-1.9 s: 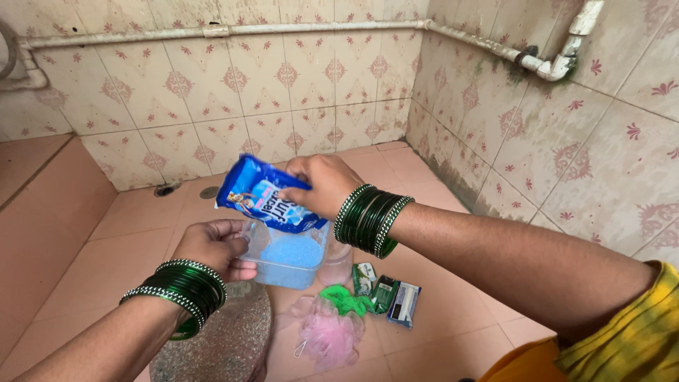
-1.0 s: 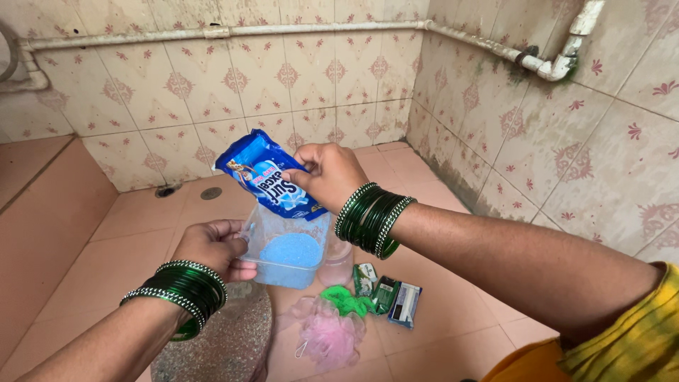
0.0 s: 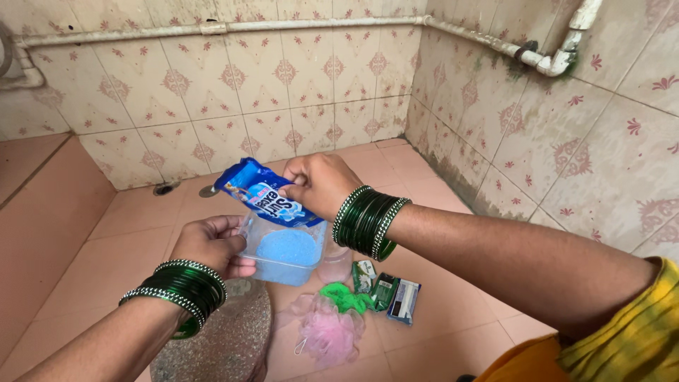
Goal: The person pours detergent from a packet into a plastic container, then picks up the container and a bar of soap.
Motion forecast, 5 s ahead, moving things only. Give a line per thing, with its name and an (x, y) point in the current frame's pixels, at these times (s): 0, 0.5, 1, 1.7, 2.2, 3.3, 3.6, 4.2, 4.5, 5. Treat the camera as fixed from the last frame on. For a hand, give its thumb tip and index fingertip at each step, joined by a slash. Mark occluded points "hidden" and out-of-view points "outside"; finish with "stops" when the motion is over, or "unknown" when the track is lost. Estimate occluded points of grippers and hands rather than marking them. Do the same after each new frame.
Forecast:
blue Surf Excel detergent packet: (265, 195) (267, 196) (275, 175) (262, 153) (252, 149) (276, 159) (305, 145) (286, 169) (297, 178) (283, 177)
right hand: (282, 191)/(287, 186) (283, 191)/(284, 186) (293, 169)/(292, 167) (286, 171)/(281, 156) (285, 165)/(283, 149) (300, 178)/(299, 159) (302, 168)/(297, 156) (297, 180)/(291, 172) (310, 197)/(317, 160) (311, 180)/(293, 168)

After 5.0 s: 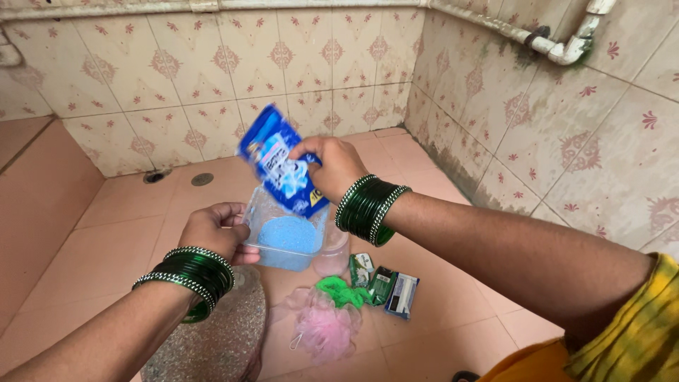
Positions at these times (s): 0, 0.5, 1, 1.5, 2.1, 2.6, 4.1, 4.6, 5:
blue Surf Excel detergent packet: (281, 162) (245, 186) (257, 192) (259, 161) (261, 100) (259, 115) (268, 189) (260, 188) (260, 188)
clear square plastic container: (284, 231) (282, 232) (277, 226) (259, 216) (256, 209) (250, 211) (295, 239) (292, 246) (291, 246)
left hand: (245, 229)/(251, 214) (244, 227)/(247, 213) (241, 226)/(242, 210) (222, 216)/(222, 203) (218, 213)/(217, 198) (214, 214)/(213, 201) (256, 223)/(259, 209) stops
right hand: (312, 166)/(292, 153) (306, 202)/(270, 200) (289, 213)/(273, 204) (307, 182)/(274, 171) (305, 150)/(300, 128) (302, 161)/(298, 140) (286, 198)/(290, 174) (274, 236)/(270, 193) (286, 240)/(264, 178)

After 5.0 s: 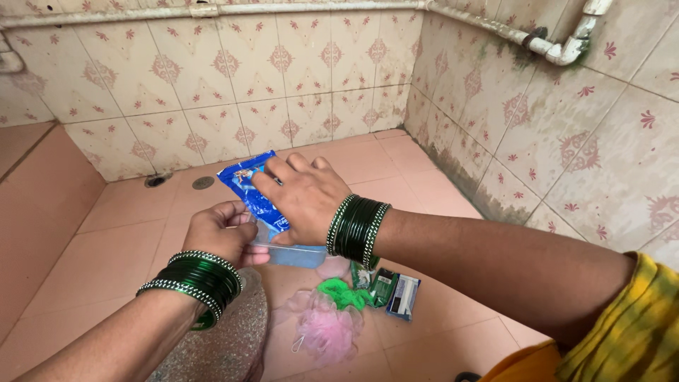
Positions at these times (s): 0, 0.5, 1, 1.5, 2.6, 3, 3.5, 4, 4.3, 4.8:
blue Surf Excel detergent packet: (257, 191) (260, 183) (263, 185) (264, 185) (261, 185) (264, 190) (278, 195) (279, 189) (281, 185) (287, 189)
clear square plastic container: (289, 248) (293, 244) (296, 244) (297, 245) (298, 243) (300, 244) (302, 245) (304, 243) (301, 233) (299, 240)
left hand: (254, 224)/(260, 212) (258, 227)/(259, 209) (258, 229)/(259, 211) (261, 229)/(263, 212) (261, 231)/(263, 213) (261, 231)/(263, 214) (262, 235)/(267, 216) (262, 233)/(267, 215) (260, 232)/(266, 213) (257, 233)/(263, 215)
right hand: (283, 243)/(260, 181) (282, 222)/(267, 181) (273, 220)/(275, 187) (271, 216)/(276, 185) (284, 208)/(274, 183) (294, 189)/(283, 179) (299, 187)/(282, 189) (292, 186)/(296, 178) (301, 179)/(312, 147) (310, 185)/(312, 173)

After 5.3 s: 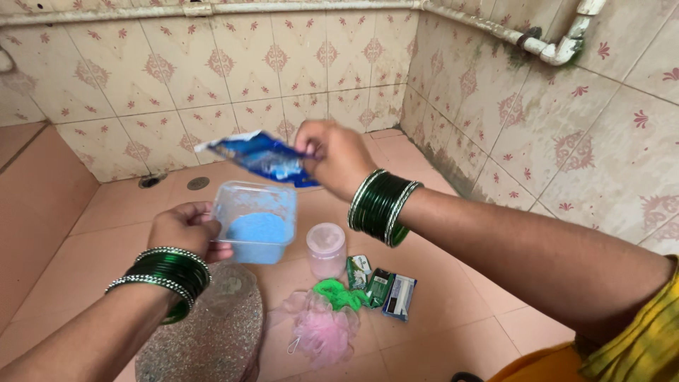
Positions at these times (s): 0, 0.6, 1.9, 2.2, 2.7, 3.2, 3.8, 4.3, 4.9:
blue Surf Excel detergent packet: (265, 158) (239, 221) (245, 194) (261, 188) (341, 192) (373, 274) stops
clear square plastic container: (255, 222) (259, 228) (247, 225) (233, 219) (263, 237) (266, 226) (247, 204) (233, 148) (230, 187)
left hand: (217, 222)/(219, 208) (217, 228)/(227, 209) (205, 220)/(206, 209) (193, 222)/(193, 209) (229, 233)/(233, 224) (228, 228)/(231, 214) (202, 212)/(201, 195) (142, 150)/(163, 149) (221, 242)/(230, 233)
right hand: (307, 165)/(303, 152) (267, 236)/(261, 217) (274, 192)/(259, 188) (285, 177)/(275, 170) (348, 171)/(344, 145) (313, 194)/(317, 165) (273, 179)/(285, 182) (259, 114)/(263, 141) (248, 161)/(250, 183)

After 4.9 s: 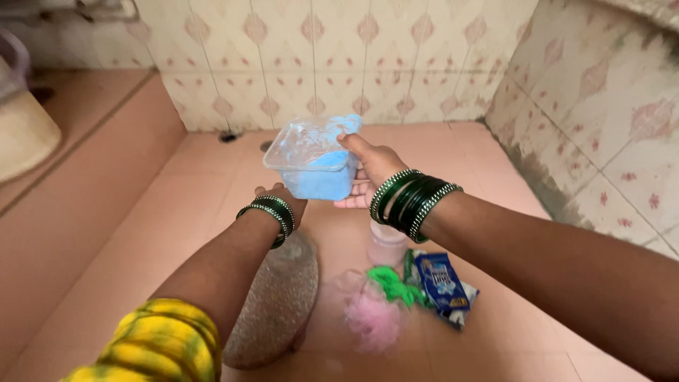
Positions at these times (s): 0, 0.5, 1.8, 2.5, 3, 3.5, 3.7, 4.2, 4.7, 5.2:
clear square plastic container: (315, 159) (329, 195) (325, 135) (319, 135) (311, 109) (312, 119) (313, 117) (311, 124) (317, 130) (318, 141)
clear plastic lid with sticker: (292, 258) (292, 258) (235, 114) (286, 88) (300, 74) (312, 99) (315, 101) (312, 113) (319, 121) (320, 132)
left hand: (291, 211)/(301, 205) (304, 257)/(304, 255) (182, 90)/(192, 93) (248, 61)/(247, 95) (268, 68)/(267, 81) (283, 102)/(266, 94) (291, 99)/(273, 91) (298, 79)/(301, 85) (297, 68)/(311, 91) (307, 81)/(310, 103)
right hand: (339, 136)/(334, 158) (345, 175)/(344, 196) (351, 119)/(350, 137) (343, 112)/(360, 100) (347, 81)/(357, 74) (341, 79)/(348, 88) (344, 85)/(342, 88) (350, 71)/(338, 84) (357, 76)/(341, 88) (353, 80)/(334, 98)

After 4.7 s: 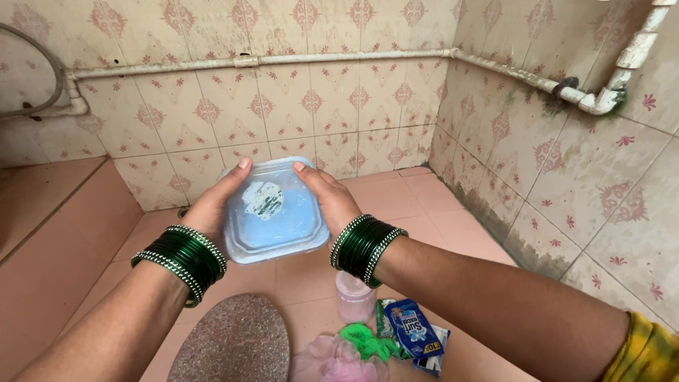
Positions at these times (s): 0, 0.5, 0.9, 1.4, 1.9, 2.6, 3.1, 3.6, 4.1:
clear square plastic container: (273, 211) (275, 220) (269, 206) (268, 203) (273, 184) (277, 185) (279, 186) (271, 181) (277, 197)
clear plastic lid with sticker: (272, 207) (274, 216) (268, 201) (267, 200) (273, 181) (277, 181) (280, 182) (270, 175) (276, 189)
left hand: (248, 165)/(264, 178) (258, 173)/(264, 188) (230, 165)/(246, 174) (225, 161)/(251, 183) (240, 166)/(255, 178) (249, 175)/(260, 181) (252, 173)/(262, 181) (244, 172)/(258, 180) (236, 167)/(247, 171)
right hand: (301, 164)/(290, 171) (298, 168)/(285, 180) (299, 161)/(286, 174) (302, 175)/(301, 184) (290, 183)/(284, 190) (294, 183)/(289, 192) (294, 185)/(291, 193) (298, 178)/(295, 183) (301, 181)/(298, 190)

